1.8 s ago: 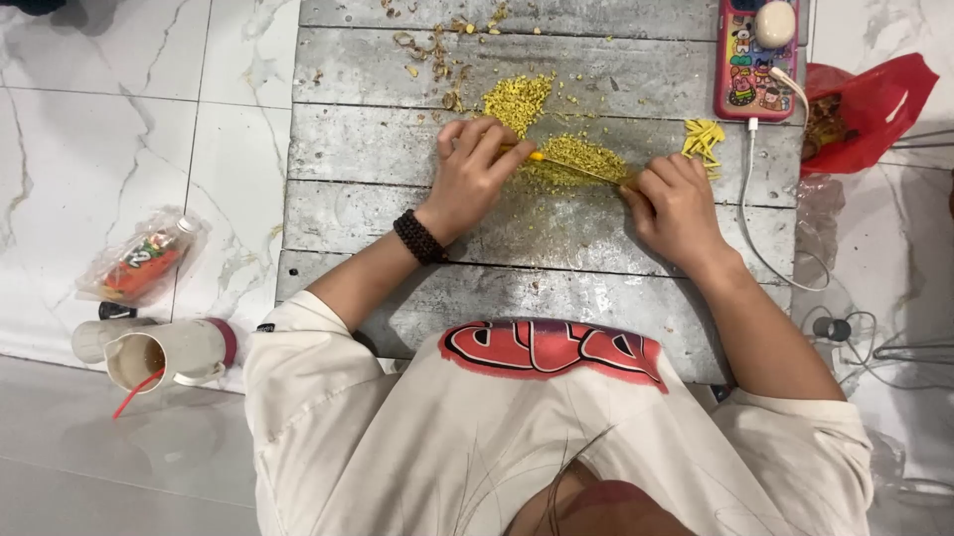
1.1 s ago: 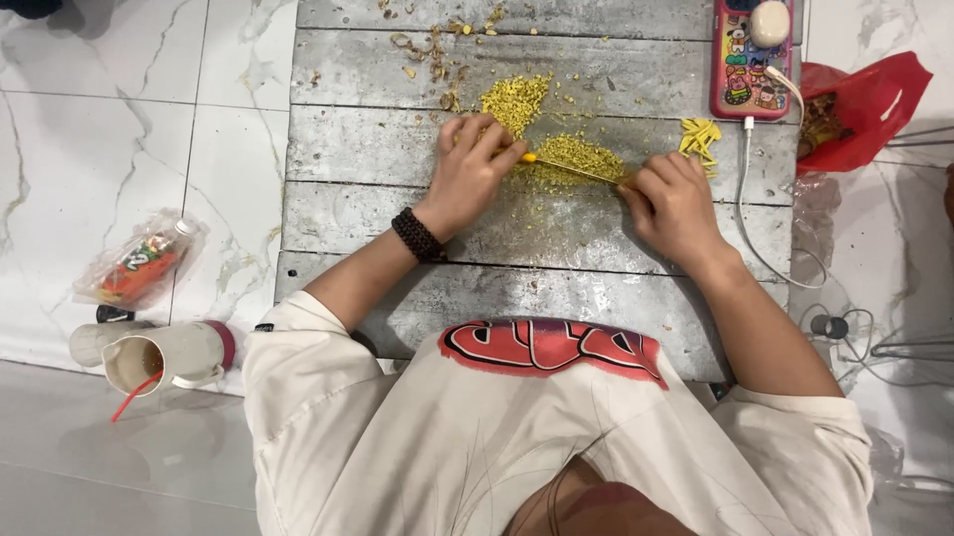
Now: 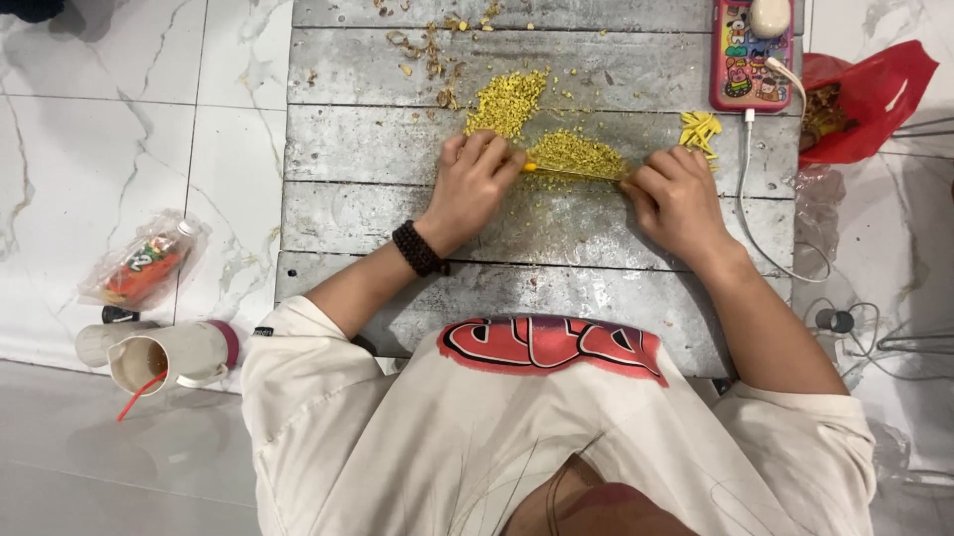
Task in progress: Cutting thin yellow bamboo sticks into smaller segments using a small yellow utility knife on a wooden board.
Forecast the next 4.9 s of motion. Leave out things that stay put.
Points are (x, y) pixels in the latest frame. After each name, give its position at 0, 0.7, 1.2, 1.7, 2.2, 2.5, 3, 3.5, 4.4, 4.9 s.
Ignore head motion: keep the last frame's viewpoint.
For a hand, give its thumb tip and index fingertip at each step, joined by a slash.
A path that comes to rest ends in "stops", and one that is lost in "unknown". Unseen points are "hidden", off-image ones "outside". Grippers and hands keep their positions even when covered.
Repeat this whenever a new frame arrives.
small yellow-handled knife: (543, 168) (542, 160) (541, 158) (543, 157) (547, 155) (544, 157) (543, 157) (549, 151) (550, 142) (554, 142)
left hand: (515, 167)/(518, 161) (513, 156)/(519, 151) (506, 148)/(518, 147) (513, 147)/(520, 147) (522, 148)/(527, 148) (515, 154)/(522, 148) (514, 148)/(520, 148) (521, 137)/(531, 141) (524, 144)/(527, 127) (529, 146)/(543, 124)

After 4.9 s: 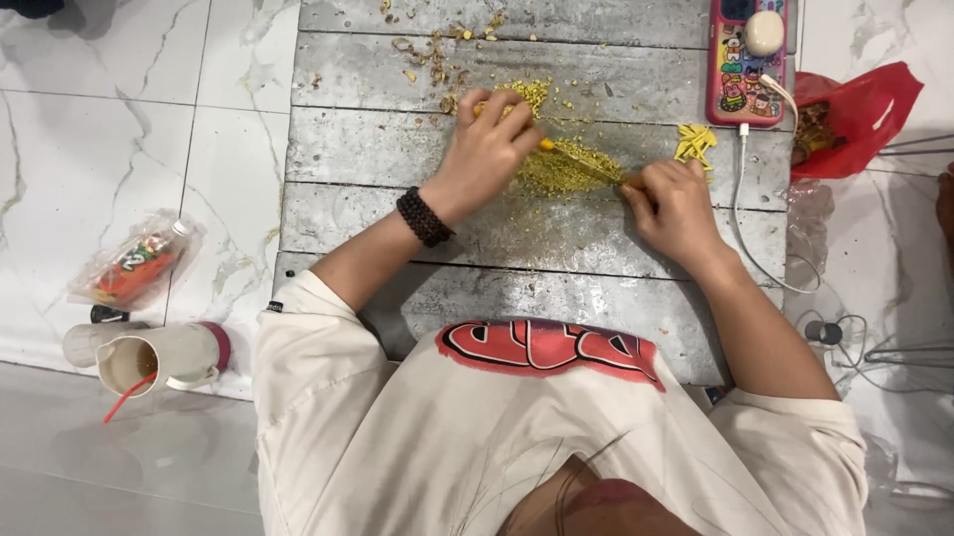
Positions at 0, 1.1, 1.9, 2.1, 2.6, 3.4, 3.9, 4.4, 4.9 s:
small yellow-handled knife: (555, 149) (548, 165) (532, 193) (530, 190) (540, 171) (549, 151) (560, 141) (558, 136) (566, 132)
left hand: (530, 152)/(545, 131) (520, 162)/(525, 159) (501, 189)/(503, 190) (506, 189)/(503, 191) (513, 171)/(515, 172) (528, 146)/(542, 126) (539, 140)/(549, 126) (533, 144)/(548, 129) (545, 136)/(552, 120)
right hand: (622, 192)/(631, 195) (622, 193)/(641, 197) (609, 201)/(620, 202) (609, 198)/(618, 201) (614, 187)/(626, 189) (623, 182)/(631, 187) (632, 181)/(645, 190) (632, 180)/(641, 192) (641, 182)/(649, 195)

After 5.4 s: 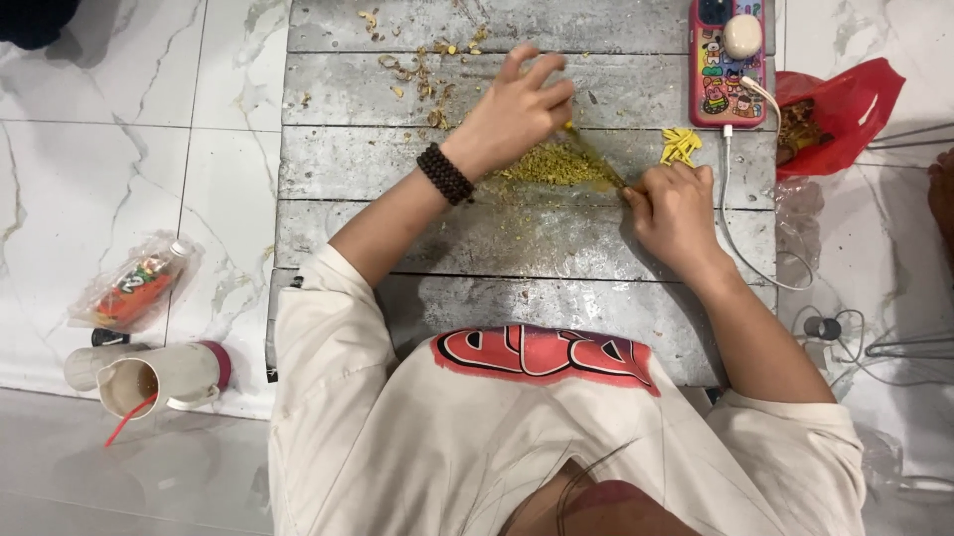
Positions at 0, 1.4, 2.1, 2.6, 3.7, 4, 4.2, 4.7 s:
small yellow-handled knife: (571, 130) (539, 130) (527, 157) (522, 154) (514, 166) (518, 159) (516, 166) (511, 164)
left hand: (554, 127)/(564, 115) (516, 127)/(535, 109) (504, 149)/(511, 150) (505, 150)/(506, 147) (482, 174)/(514, 153) (500, 165)/(496, 156) (483, 184)/(503, 158) (480, 168)/(494, 157)
right hand: (635, 194)/(643, 206) (594, 194)/(592, 183) (613, 178)/(617, 188) (607, 162)/(609, 173) (553, 84)/(564, 46) (565, 79)/(565, 51) stops

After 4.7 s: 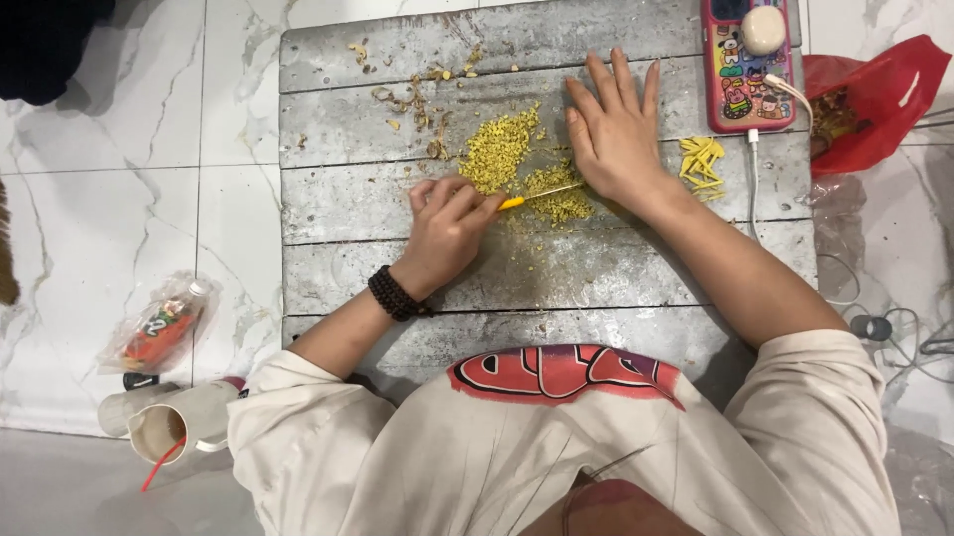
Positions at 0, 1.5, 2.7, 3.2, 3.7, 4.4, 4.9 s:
right hand: (566, 113)/(565, 79) (568, 111)/(576, 67) (567, 112)/(575, 71) (568, 109)/(576, 70) (570, 108)/(577, 72) (569, 112)/(576, 73) (604, 85)/(598, 79)

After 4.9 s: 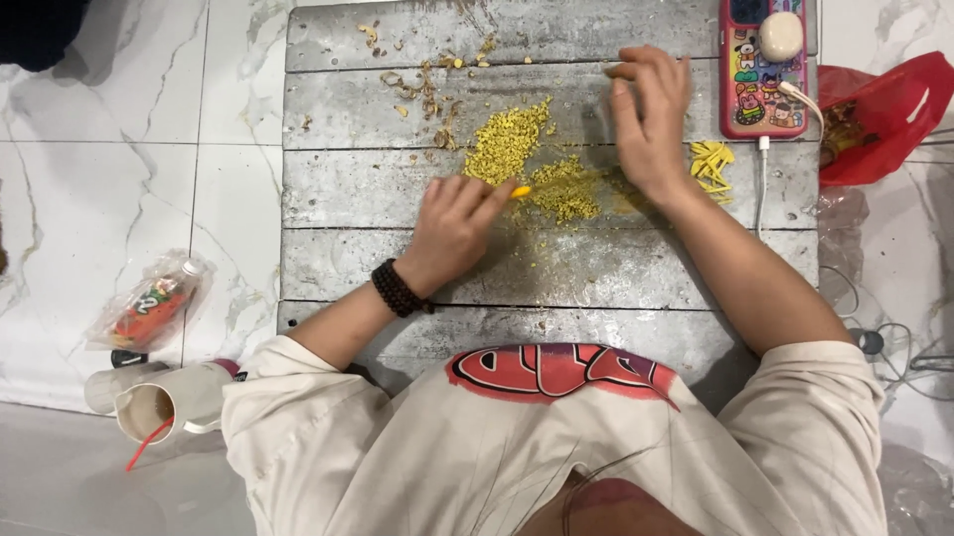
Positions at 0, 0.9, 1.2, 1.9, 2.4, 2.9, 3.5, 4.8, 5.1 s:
small yellow-handled knife: (529, 189) (512, 190) (528, 205) (530, 211) (527, 217) (538, 217) (558, 234) (531, 206) (534, 199)
left hand: (482, 200)/(512, 182) (472, 215)/(491, 194) (478, 221)/(510, 203) (479, 226)/(512, 206) (483, 238)/(506, 207) (497, 230)/(517, 208) (512, 258)/(544, 231) (495, 223)/(506, 200) (505, 215)/(509, 193)
right hand: (617, 82)/(611, 76) (583, 140)/(597, 137) (588, 117)/(610, 140) (592, 110)/(594, 84) (593, 110)/(593, 82) (598, 113)/(597, 84) (608, 106)/(599, 80) (601, 109)/(595, 77) (594, 112)/(590, 81)

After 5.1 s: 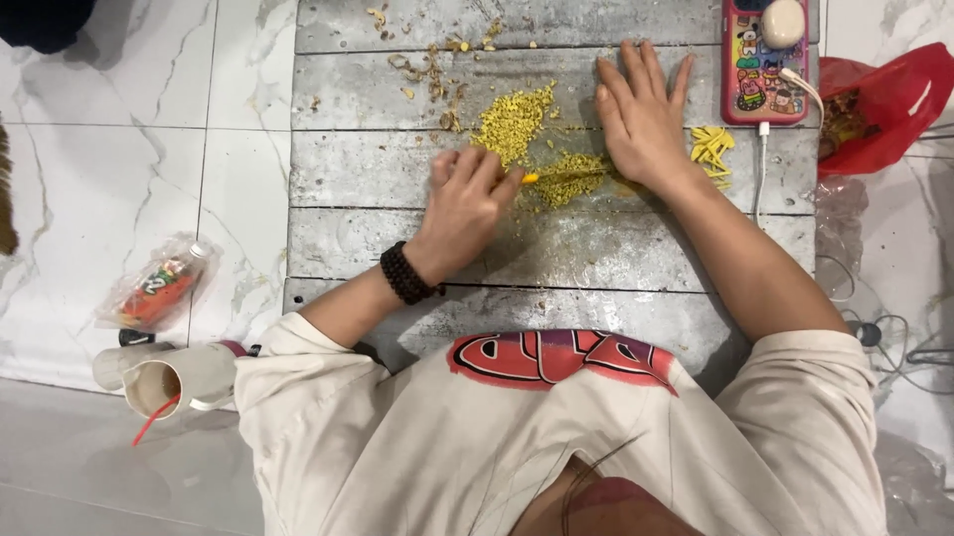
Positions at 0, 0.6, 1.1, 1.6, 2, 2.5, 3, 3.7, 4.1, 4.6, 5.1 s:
small yellow-handled knife: (538, 177) (538, 177) (540, 170) (544, 157) (541, 176) (548, 180) (547, 183) (543, 173) (548, 168) (543, 181) (542, 177)
left hand: (509, 193)/(514, 170) (507, 192)/(516, 172) (506, 180)/(518, 156) (513, 165)/(525, 144) (515, 192)/(517, 169) (526, 193)/(526, 173) (523, 202)/(529, 180) (518, 184)/(517, 168) (521, 177)/(524, 159) (524, 194)/(521, 177) (518, 197)/(521, 170)

